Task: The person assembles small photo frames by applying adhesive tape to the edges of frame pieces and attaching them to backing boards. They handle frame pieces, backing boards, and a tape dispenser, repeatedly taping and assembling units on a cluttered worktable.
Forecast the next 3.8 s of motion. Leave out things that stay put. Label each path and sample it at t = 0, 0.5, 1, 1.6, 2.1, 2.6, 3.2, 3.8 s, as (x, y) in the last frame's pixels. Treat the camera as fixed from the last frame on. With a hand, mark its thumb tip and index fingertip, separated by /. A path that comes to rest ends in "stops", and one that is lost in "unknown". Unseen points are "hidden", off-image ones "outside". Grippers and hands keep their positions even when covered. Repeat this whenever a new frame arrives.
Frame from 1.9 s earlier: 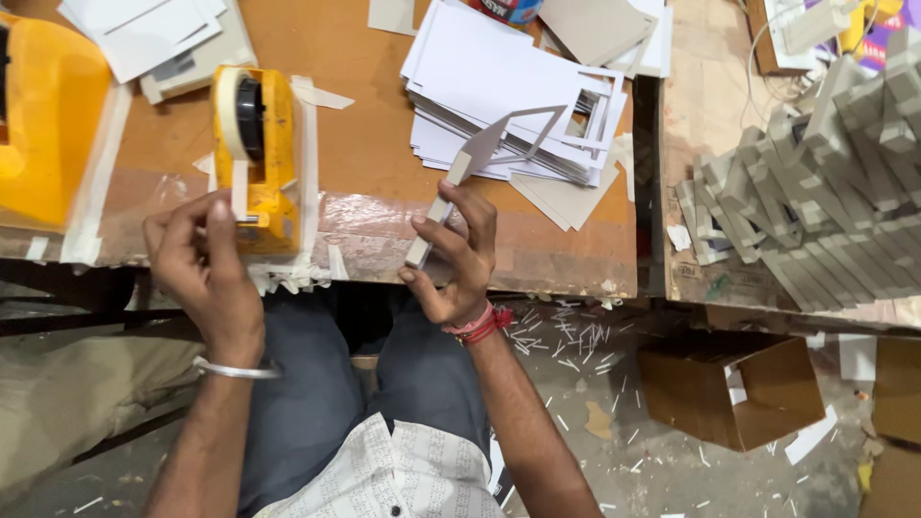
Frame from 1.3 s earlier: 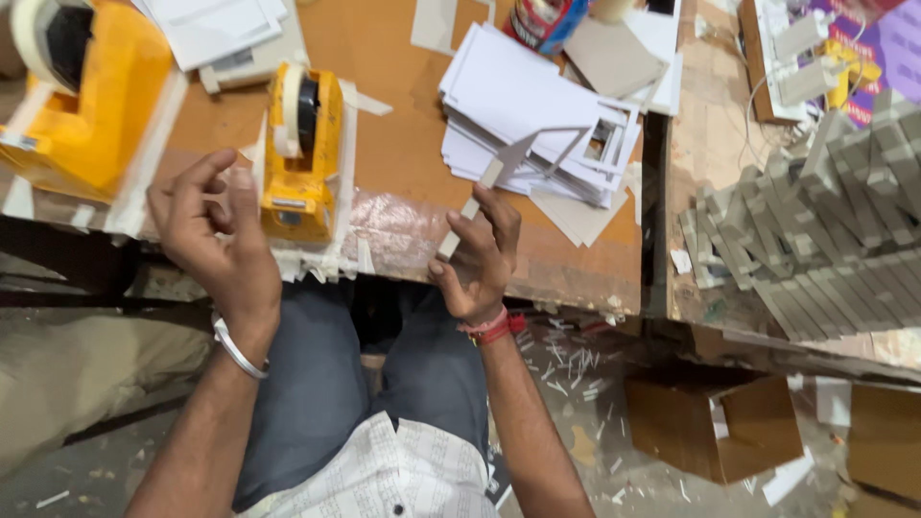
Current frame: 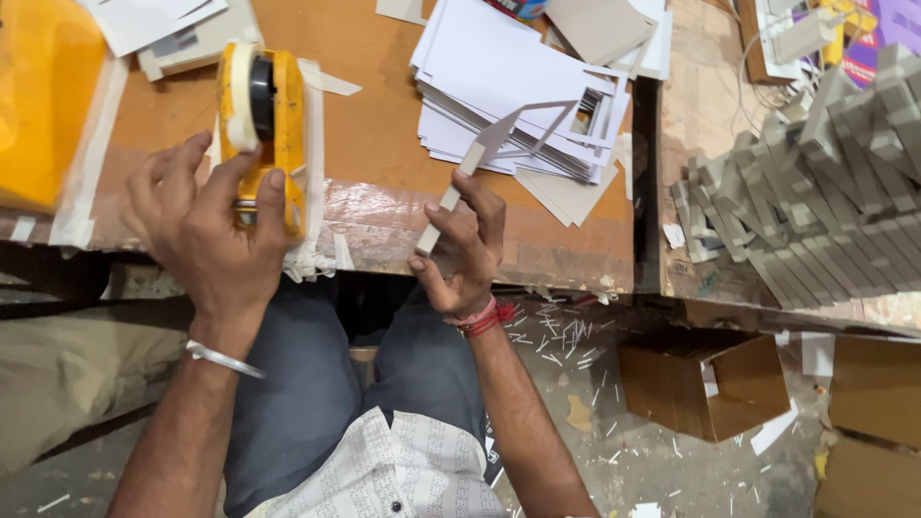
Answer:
left hand: (281, 181)/(255, 163) (276, 180)/(251, 163) (248, 143)/(224, 151) (244, 192)/(242, 195) (252, 236)/(250, 242) (227, 248)/(238, 244) (172, 289)/(193, 273) (244, 287)/(245, 275)

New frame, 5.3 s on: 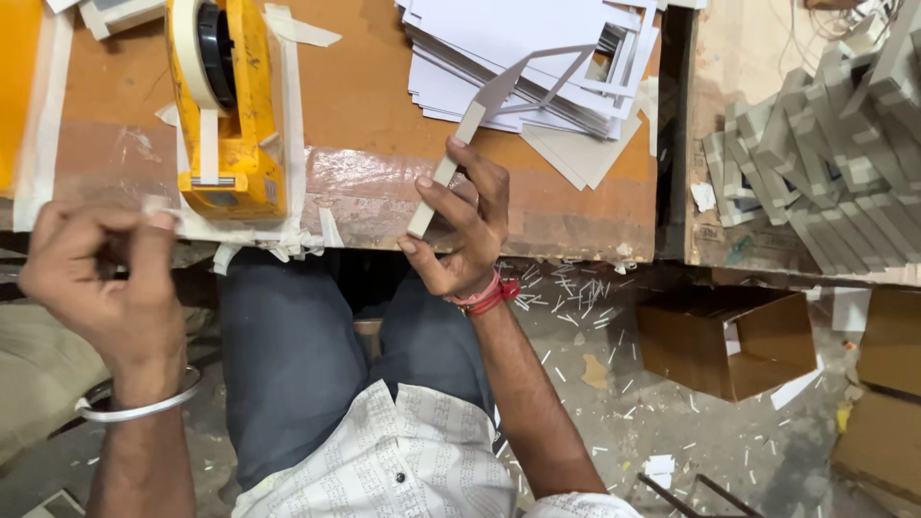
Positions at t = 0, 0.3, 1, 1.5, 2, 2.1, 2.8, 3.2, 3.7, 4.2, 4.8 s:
grey cardboard photo frame with window: (472, 132) (469, 137) (467, 132) (468, 138) (467, 138) (466, 138) (462, 133) (465, 134) (459, 132) (438, 140) (456, 130)
short strip of masking tape: (155, 206) (99, 74) (316, 218) (350, 203) (357, 203) (359, 201) (348, 216) (359, 168) (374, 192) (246, 148) (388, 194)
left hand: (164, 215)/(147, 222) (224, 161)/(124, 92) (372, 256)/(320, 235) (406, 230)/(361, 215) (411, 223)/(365, 213) (410, 225)/(364, 209) (397, 214)/(344, 220) (411, 191)/(360, 189) (403, 206)/(371, 199) (332, 172)/(268, 152) (400, 228)/(384, 195)
right hand: (400, 232)/(422, 178) (398, 230)/(422, 178) (398, 230)/(419, 181) (402, 237)/(417, 182) (405, 235)/(418, 181) (406, 234)/(419, 180) (406, 227)/(420, 177) (416, 231)/(434, 176) (414, 232)/(431, 181) (422, 234)/(466, 189) (402, 235)/(427, 168)

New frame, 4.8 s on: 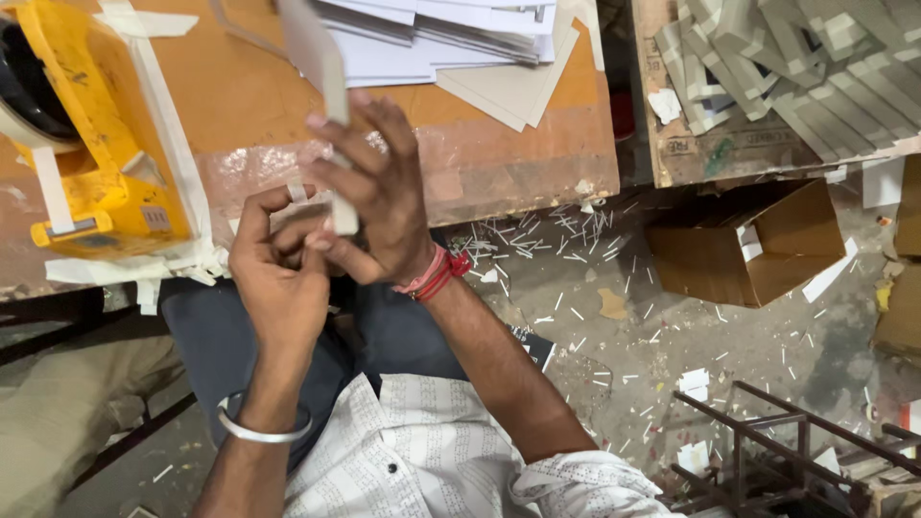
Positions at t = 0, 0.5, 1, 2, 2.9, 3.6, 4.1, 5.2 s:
grey cardboard photo frame with window: (331, 101) (319, 112) (322, 115) (319, 113) (324, 118) (325, 118) (333, 119) (325, 116)
short strip of masking tape: (296, 190) (224, 204) (233, 208) (206, 230) (189, 228) (192, 201) (196, 212) hidden
left hand: (321, 224)/(292, 191) (324, 244)/(239, 207) (326, 234)/(248, 225) (335, 239)/(214, 205) (318, 244)/(196, 220) (320, 235)/(208, 202) (311, 244)/(222, 214) (335, 225)/(343, 256)
right hand: (304, 238)/(308, 154) (296, 243)/(288, 163) (295, 236)/(290, 169) (286, 238)/(292, 162) (338, 238)/(299, 163) (336, 239)/(303, 161) (344, 238)/(310, 167) (334, 237)/(301, 162)

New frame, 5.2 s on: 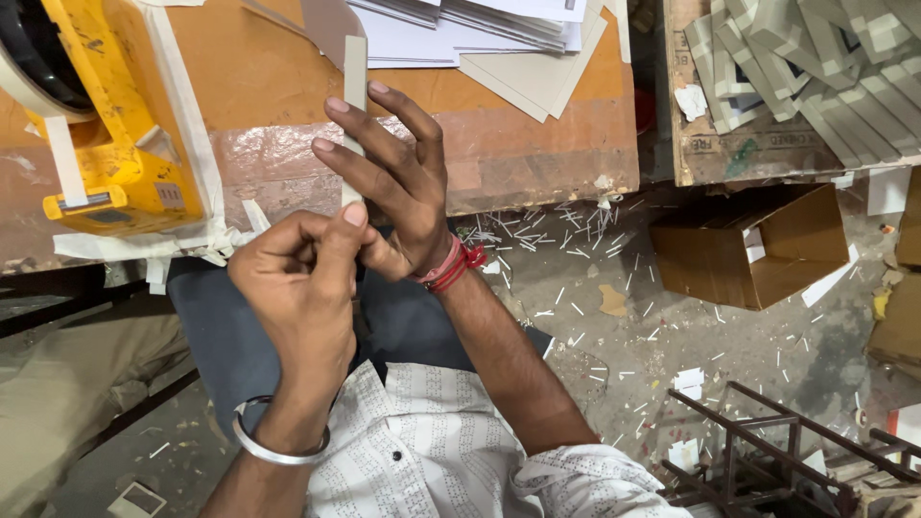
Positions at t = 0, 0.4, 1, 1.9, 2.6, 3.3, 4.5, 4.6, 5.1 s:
grey cardboard photo frame with window: (353, 95) (350, 91) (352, 74) (355, 130) (312, 165) (320, 167) (337, 171) (344, 168) (346, 169)
left hand: (356, 210)/(361, 242) (354, 203)/(324, 231) (336, 177)/(309, 183) (355, 270)/(366, 254) (367, 247)/(359, 238) (254, 262)/(205, 227) (291, 234)/(271, 206) (294, 234)/(278, 208) (265, 244)/(235, 212)
right hand: (355, 223)/(325, 143) (342, 218)/(323, 138) (341, 207)/(355, 96) (419, 123)/(408, 102) (342, 160)/(335, 148) (340, 237)/(359, 231) (352, 238)/(349, 220) (354, 236)/(353, 220) (356, 232)/(351, 215)

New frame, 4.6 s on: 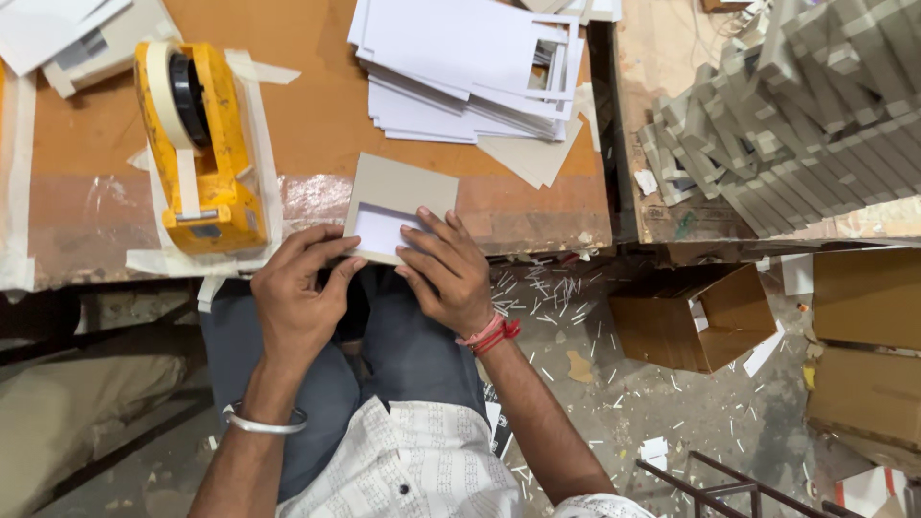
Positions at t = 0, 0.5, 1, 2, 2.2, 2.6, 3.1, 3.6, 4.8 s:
short strip of masking tape: hidden hidden (188, 171) (129, 233) (223, 246) (352, 264) (345, 261) (330, 274) (307, 205)
left hand: (359, 259)/(351, 238) (344, 262)/(329, 235) (181, 190)/(178, 189) (194, 245)/(122, 246) (244, 283)/(183, 280) (383, 268)/(352, 265) (384, 258)/(352, 262) (366, 264)/(330, 269) (350, 224)/(303, 211)
right hand: (400, 265)/(402, 251) (402, 262)/(402, 248) (400, 262)/(399, 249) (403, 262)/(403, 250) (401, 260)/(402, 247) (402, 262)/(404, 248) (402, 264)/(404, 250) (410, 266)/(404, 254) (414, 291)/(418, 250)

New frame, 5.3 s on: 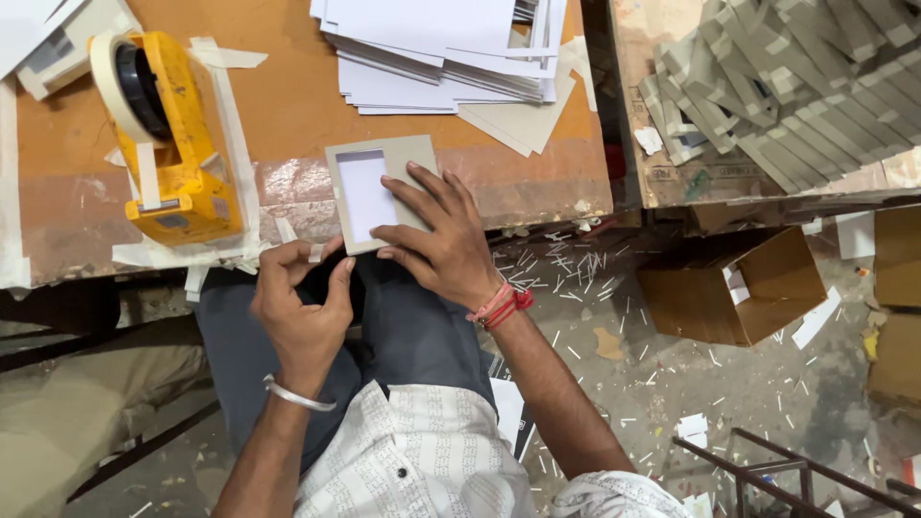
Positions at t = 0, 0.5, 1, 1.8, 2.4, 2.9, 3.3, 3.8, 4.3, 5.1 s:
grey cardboard photo frame with window: (386, 193) (383, 194) (383, 192) (385, 193) (387, 192) (388, 192) (387, 189) (387, 191) (381, 198) (375, 212)
short strip of masking tape: (315, 253) (321, 257) (335, 250) (314, 243) (312, 234) (353, 268) hidden hidden hidden hidden
left hand: (351, 262)/(308, 250) (345, 261)/(310, 254) (345, 258)/(337, 245) (347, 253)/(308, 238) (347, 251)/(307, 229) (353, 268)/(346, 264) (368, 256)/(369, 264) (362, 240)/(366, 269) (349, 254)/(342, 259) (341, 257)/(344, 264)
right hand: (382, 259)/(377, 236) (380, 257)/(372, 231) (378, 251)/(372, 229) (382, 248)/(380, 239) (386, 244)/(378, 238) (384, 244)/(379, 238) (386, 244)/(380, 239) (387, 243)/(380, 238) (389, 247)/(380, 243) (384, 275)/(392, 188)

